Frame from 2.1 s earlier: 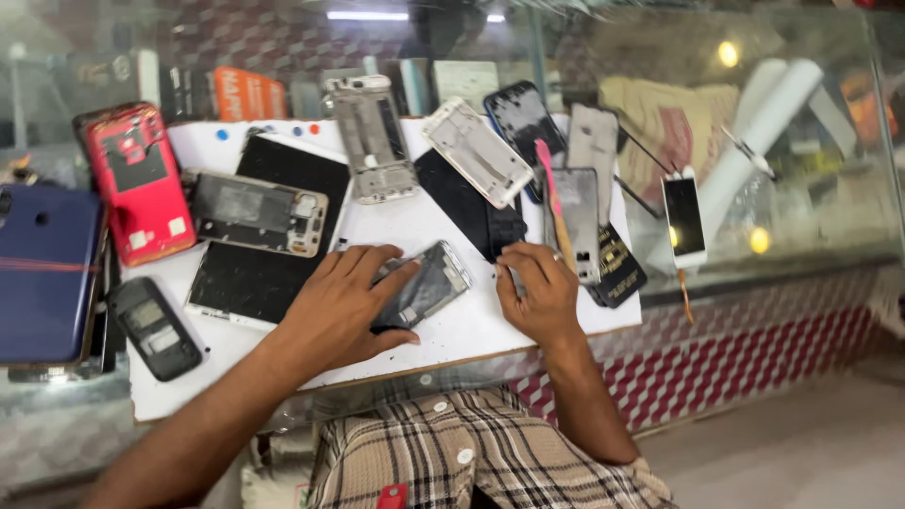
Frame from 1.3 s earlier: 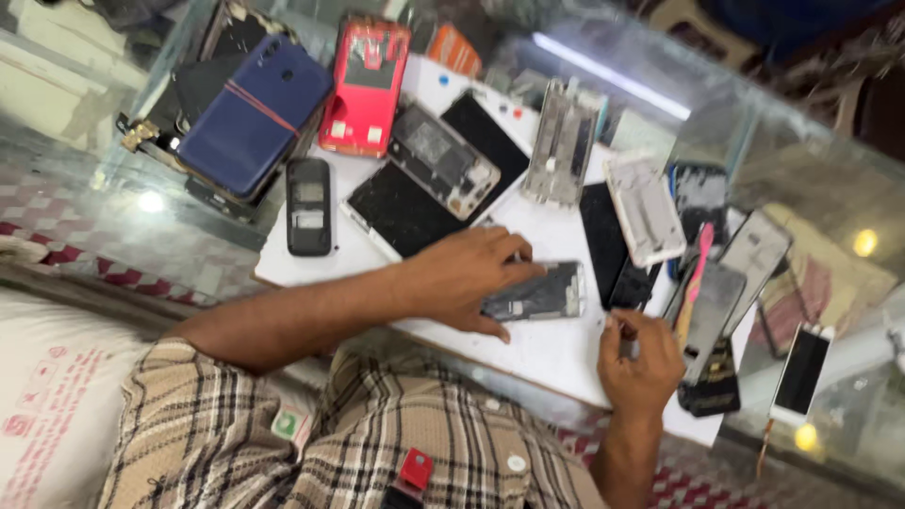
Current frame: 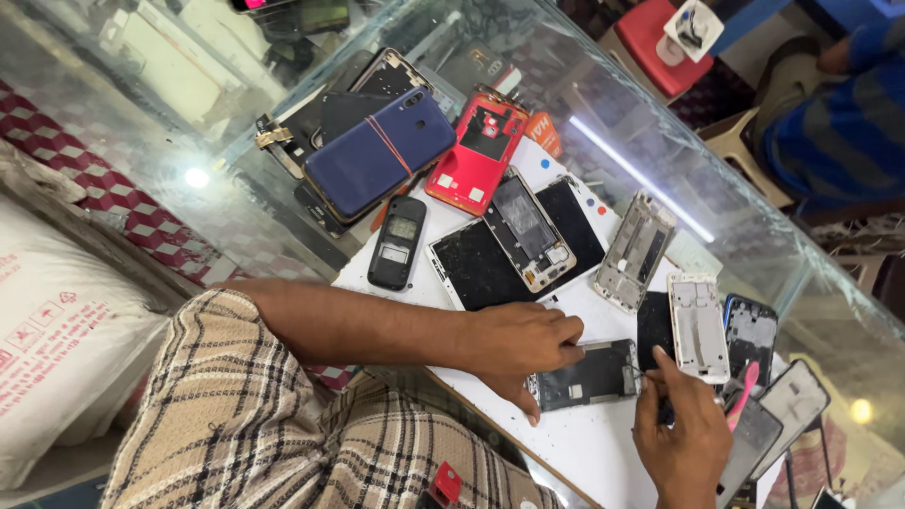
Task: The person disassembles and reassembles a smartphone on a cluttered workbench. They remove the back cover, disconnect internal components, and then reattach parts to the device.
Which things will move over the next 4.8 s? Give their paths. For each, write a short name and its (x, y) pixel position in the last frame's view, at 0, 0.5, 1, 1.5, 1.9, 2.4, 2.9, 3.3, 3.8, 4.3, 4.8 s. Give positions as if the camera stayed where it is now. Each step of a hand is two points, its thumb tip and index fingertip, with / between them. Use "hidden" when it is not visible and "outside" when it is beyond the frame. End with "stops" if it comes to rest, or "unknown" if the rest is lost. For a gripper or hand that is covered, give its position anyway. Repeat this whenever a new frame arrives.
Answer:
left hand: (526, 422)/(573, 353) (533, 423)/(560, 355) (527, 407)/(560, 359) (528, 402)/(554, 360) (531, 405)/(559, 362) (529, 407)/(558, 363) (529, 412)/(559, 363) (553, 384)/(565, 364) (546, 392)/(561, 366) (517, 417)/(561, 376) (521, 412)/(565, 380)
right hand: (649, 381)/(658, 353) (619, 382)/(622, 370) (609, 379)/(614, 366) (614, 374)/(617, 363) (615, 377)/(620, 368) (618, 377)/(623, 367) (611, 375)/(616, 367) (625, 368)/(628, 357) (626, 371)/(631, 357) (650, 369)/(655, 358) (645, 370)/(649, 361)

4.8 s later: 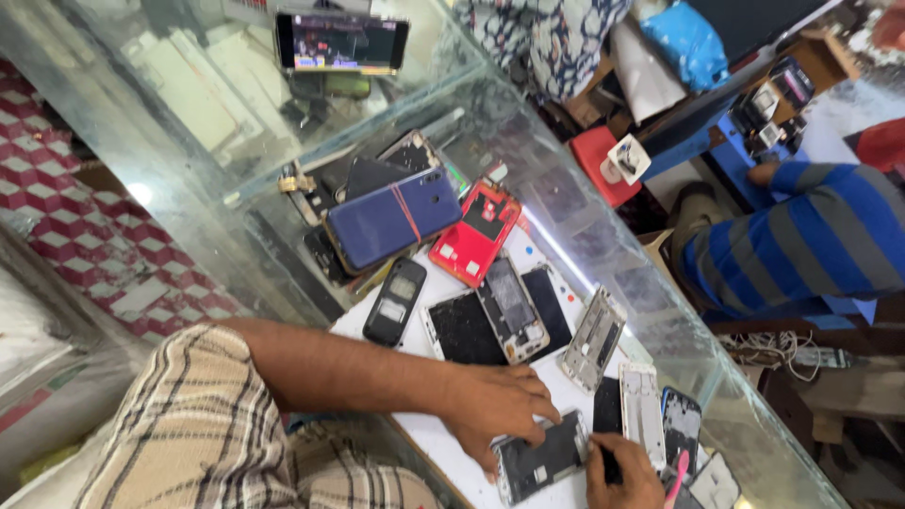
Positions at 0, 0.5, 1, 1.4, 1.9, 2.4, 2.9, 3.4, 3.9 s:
small thin metal blade: (582, 438) (582, 442) (584, 439) (584, 435) (589, 434) (589, 429) (586, 416) hidden hidden
left hand: (480, 479)/(525, 449) (482, 484)/(531, 449) (481, 484)/(536, 445) (487, 479)/(543, 439) (490, 477)/(542, 439) (492, 478)/(543, 438) (489, 474)/(536, 441) stops
right hand: (594, 445)/(598, 436) (591, 449)/(594, 440) (594, 447)/(597, 434) (591, 442)/(596, 430) (595, 443)/(600, 429) (590, 436)/(598, 424) (585, 426)/(594, 418) (593, 451)/(600, 450) (594, 440)/(600, 437)

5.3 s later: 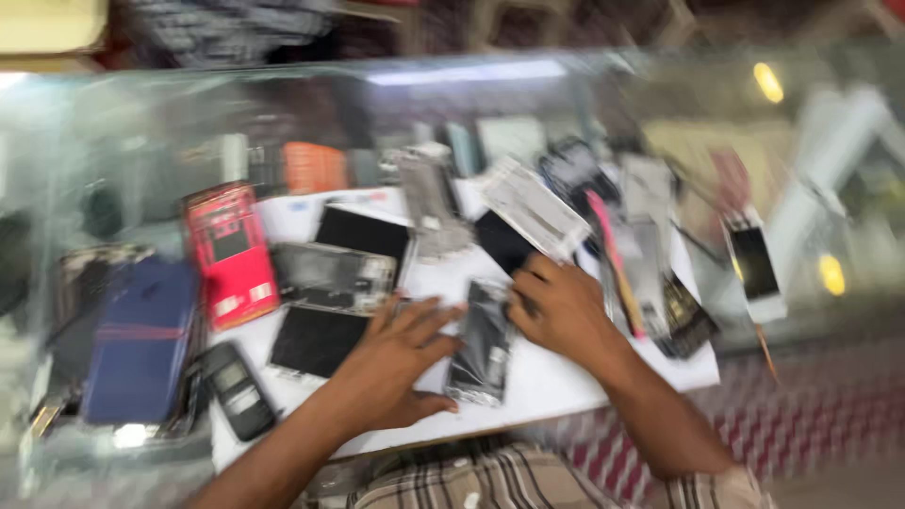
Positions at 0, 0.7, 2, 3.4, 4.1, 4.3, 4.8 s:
dark phone mid-frame with silver edges: (481, 344) (475, 348) (475, 346) (468, 348) (469, 347) (469, 351) (461, 328)
left hand: (450, 415)/(458, 350) (445, 415)/(453, 347) (440, 404)/(450, 353) (437, 407)/(449, 351) (440, 405)/(448, 350) (439, 405)/(450, 351) (438, 390)/(443, 337)
right hand: (508, 298)/(516, 292) (501, 290)/(498, 280) (511, 286)/(506, 272) (504, 303)/(494, 288) (501, 301)/(493, 288) (499, 302)/(491, 288) (493, 295)/(485, 283)

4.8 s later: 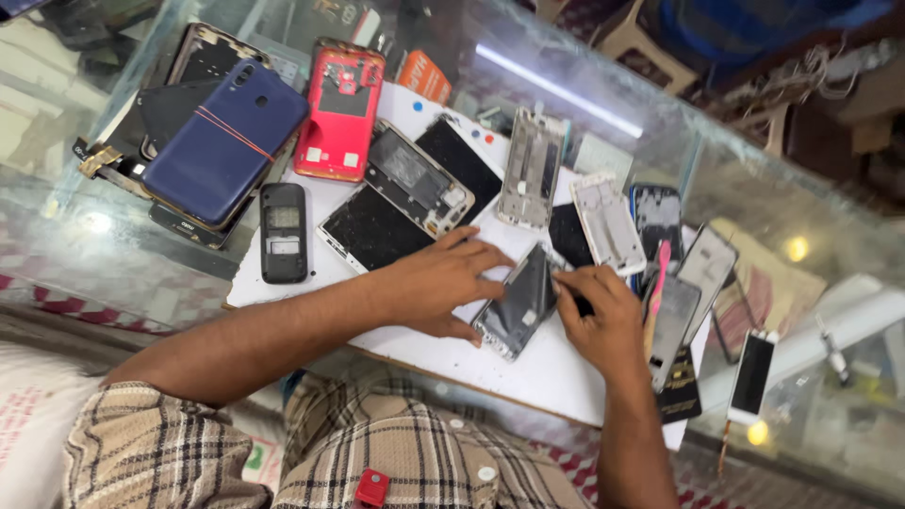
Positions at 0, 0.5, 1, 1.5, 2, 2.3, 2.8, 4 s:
dark phone mid-frame with silver edges: (519, 303) (525, 298) (540, 295) (538, 294) (541, 299) (539, 296) (541, 294) (544, 291)
small thin metal blade: (553, 276) (542, 285) (532, 293) (549, 275) (564, 257) (557, 255) hidden hidden
left hand: (471, 347)/(499, 302) (466, 352)/(494, 306) (492, 341)/(500, 315) (496, 339)/(502, 316) (495, 340)/(502, 315) (496, 343)/(502, 315) (497, 343)/(507, 314) (489, 329)/(514, 291)
right hand: (560, 288)/(561, 273) (570, 277)/(572, 264) (534, 293)/(538, 285) (549, 272)/(556, 273) (567, 257)/(573, 253) (559, 258)/(564, 254) (553, 266)/(558, 264) (514, 307)/(523, 303)

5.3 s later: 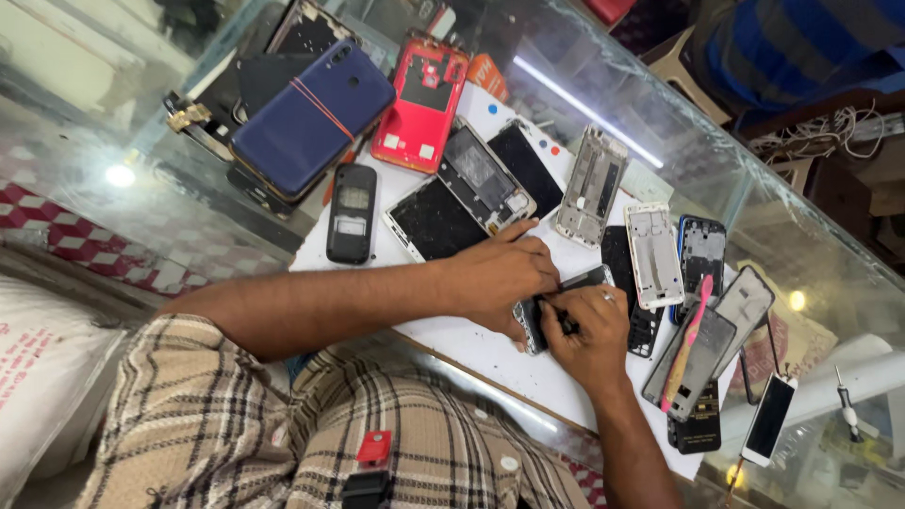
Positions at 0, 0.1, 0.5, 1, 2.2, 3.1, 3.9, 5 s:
dark phone mid-frame with silver edges: (564, 307) (565, 310) (573, 310) (574, 305) (565, 315) (590, 312) (591, 315) (588, 307)
left hand: (518, 356)/(548, 294) (516, 359)/(545, 290) (534, 338)/(577, 272) (522, 350)/(561, 280) (538, 343)/(532, 297) (534, 365)/(585, 303) (577, 345)/(612, 278) (572, 341)/(611, 283)
right hand: (547, 307)/(552, 303) (543, 309)/(550, 306) (591, 297)/(594, 286) (594, 294)/(596, 277) (635, 295)/(635, 281) (657, 293)/(661, 279) (628, 304)/(633, 294) (623, 337)/(629, 332)

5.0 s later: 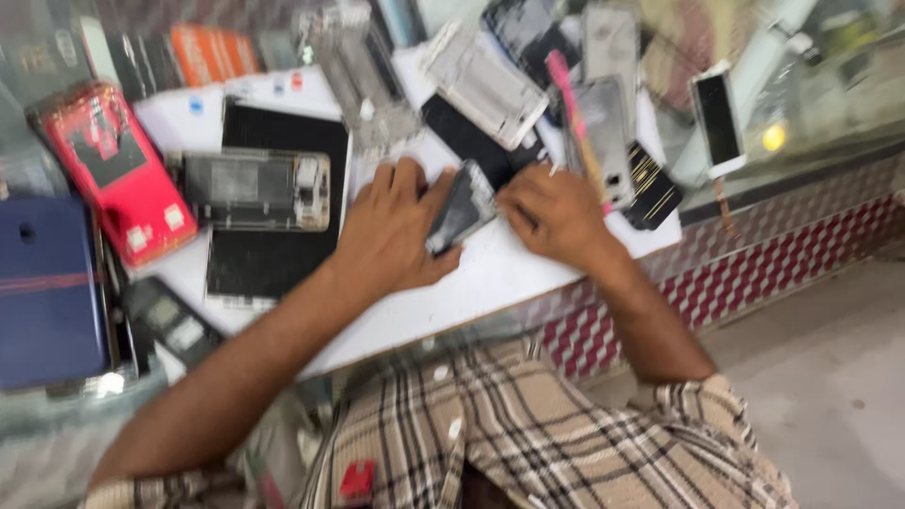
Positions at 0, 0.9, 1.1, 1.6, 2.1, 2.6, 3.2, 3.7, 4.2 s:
dark phone mid-frame with silver edges: (445, 215) (443, 222) (441, 221) (441, 216) (435, 247) (437, 248) (437, 251) (426, 248) (433, 253)
small thin metal blade: hidden (460, 172) (485, 208) (489, 209) (479, 197) (468, 191) (469, 194) hidden hidden
left hand: (457, 256)/(446, 175) (452, 259)/(437, 181) (452, 258)/(433, 180) (456, 253)/(426, 173) (442, 249)/(431, 166) (444, 251)/(432, 176) (444, 256)/(431, 182) (436, 252)/(421, 171) (444, 252)/(428, 171)
right hand: (502, 209)/(501, 203) (476, 170)/(474, 169) (493, 203)/(487, 200) (494, 208)/(494, 204) (488, 196)/(484, 191) (479, 193)/(473, 187) (479, 193)/(470, 188) (465, 218)/(464, 214) (468, 223)/(468, 220)

